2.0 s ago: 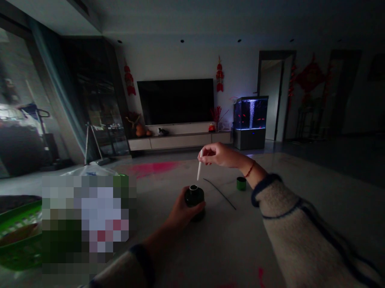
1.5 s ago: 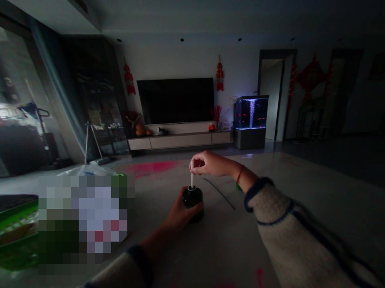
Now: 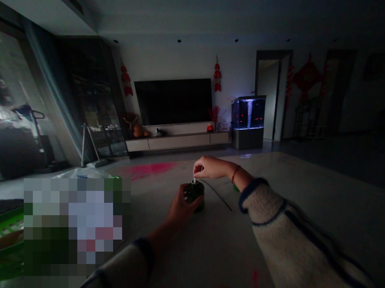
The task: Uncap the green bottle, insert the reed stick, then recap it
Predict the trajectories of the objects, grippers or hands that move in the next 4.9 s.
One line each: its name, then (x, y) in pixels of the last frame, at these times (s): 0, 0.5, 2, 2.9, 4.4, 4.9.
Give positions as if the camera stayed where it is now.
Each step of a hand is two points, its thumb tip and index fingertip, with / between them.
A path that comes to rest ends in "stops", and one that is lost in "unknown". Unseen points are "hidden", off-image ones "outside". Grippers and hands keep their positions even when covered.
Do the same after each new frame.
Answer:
green glass bottle: (195, 197) (203, 195) stops
short white wick stick: (194, 181) (202, 179) stops
long black reed stick: (217, 194) (217, 194) (217, 194) (223, 195) (206, 180) (208, 181)
left hand: (202, 197)/(192, 186) (208, 195)/(202, 183) (210, 202)/(202, 185) (210, 203)/(203, 187) (192, 188)/(194, 177) (184, 185)/(185, 180)
right hand: (195, 178)/(194, 178) (203, 177)/(202, 177) (210, 178)/(210, 181) (213, 194)/(215, 193) (205, 181)/(205, 183) (204, 180)/(204, 182)

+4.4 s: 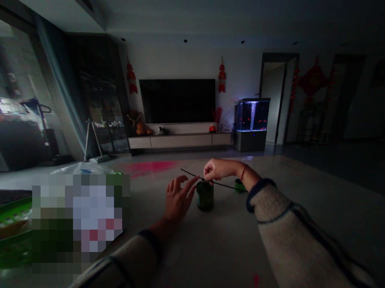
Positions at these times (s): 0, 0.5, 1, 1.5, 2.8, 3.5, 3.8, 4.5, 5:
long black reed stick: (209, 180) (210, 181) (200, 161) (212, 142) (210, 150) (201, 170) (200, 170) stops
left hand: (193, 187)/(196, 176) (185, 183)/(187, 178) (184, 183)/(186, 179) (187, 185)/(188, 179) (186, 186)/(189, 184) stops
right hand: (208, 180)/(207, 182) (206, 180)/(206, 182) (205, 162)/(200, 159) (218, 133)/(220, 134) (209, 143)/(212, 143) (198, 165)/(200, 163) (197, 166)/(199, 165) (204, 177)/(203, 176) (214, 196)/(199, 181)

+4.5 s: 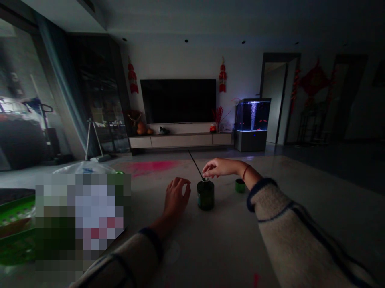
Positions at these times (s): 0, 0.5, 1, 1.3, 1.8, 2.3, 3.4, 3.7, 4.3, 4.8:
green glass bottle: (206, 195) (206, 195) (204, 195) (204, 196) (203, 196) (200, 190) (197, 179) (196, 178) (196, 175) (196, 174)
short white wick stick: hidden hidden (205, 179) (204, 180) (203, 180) (200, 177) (196, 168) (196, 167) (195, 165) hidden
long black reed stick: (198, 169) (198, 169) (196, 168) (196, 168) (196, 169) (197, 161) (196, 158) (196, 157) stops
left hand: (188, 186)/(190, 184) (187, 186)/(190, 184) (179, 184)/(181, 183) (176, 184)/(178, 184) (176, 186)/(178, 187) (180, 189)/(182, 191) stops
right hand: (204, 177)/(203, 175) (214, 195)/(200, 180) (211, 203)/(194, 187) (210, 209)/(197, 194) (205, 212)/(196, 194) (194, 205)/(198, 185) (190, 190)/(194, 181) (190, 188)/(194, 179) stops

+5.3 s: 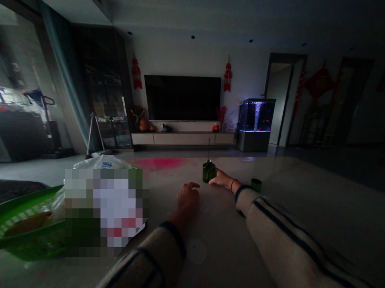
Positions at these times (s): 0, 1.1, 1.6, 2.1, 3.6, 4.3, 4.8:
long black reed stick: (209, 152) (215, 153) (216, 154) (217, 155) (213, 152) (210, 154) (208, 154)

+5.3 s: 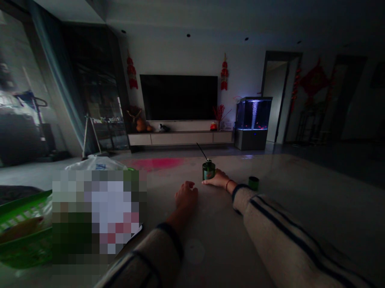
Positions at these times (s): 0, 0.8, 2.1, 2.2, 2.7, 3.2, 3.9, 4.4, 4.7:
long black reed stick: (203, 154) (203, 153) (202, 151) (202, 151) (202, 151) (202, 151) (200, 150) (205, 148) (212, 139)
right hand: (205, 184)/(211, 176) (204, 183)/(209, 175) (216, 190)/(219, 179) (220, 192)/(221, 178) (223, 192)/(217, 166) (227, 171)/(210, 165) (203, 159)/(205, 159) (205, 156)/(205, 158) (210, 143)/(210, 144)

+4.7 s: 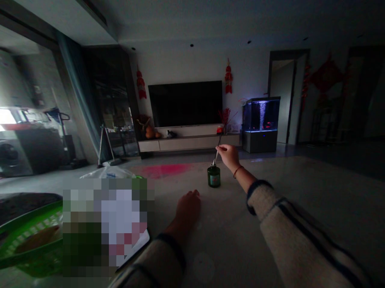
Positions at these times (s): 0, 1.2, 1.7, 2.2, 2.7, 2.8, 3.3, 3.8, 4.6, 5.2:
green glass bottle: (214, 176) (214, 176) (214, 176) (214, 176) (213, 177) (213, 177) (205, 184) (207, 189) stops
short white wick stick: (215, 158) (259, 200) (259, 200) hidden hidden hidden hidden hidden hidden hidden
long black reed stick: (219, 144) (241, 191) stops
green bottle cap: (265, 187) (265, 189) (227, 164) (213, 163) (212, 163) (213, 163) (205, 170) (206, 173) stops
left hand: (196, 198)/(199, 197) (196, 197)/(198, 196) (195, 198)/(198, 197) (194, 200)/(198, 197) (195, 199)/(198, 197) (195, 199)/(198, 197) (197, 199)/(198, 195) (211, 200)/(203, 192) stops
right hand: (216, 147)/(216, 148) (255, 191)/(253, 185) (226, 159)/(223, 163) (213, 166)/(212, 161) (211, 177)/(212, 161) (210, 176)/(213, 160) (204, 184)/(205, 165) (206, 183)/(207, 170) (217, 162)/(214, 162) (216, 174)/(213, 174)

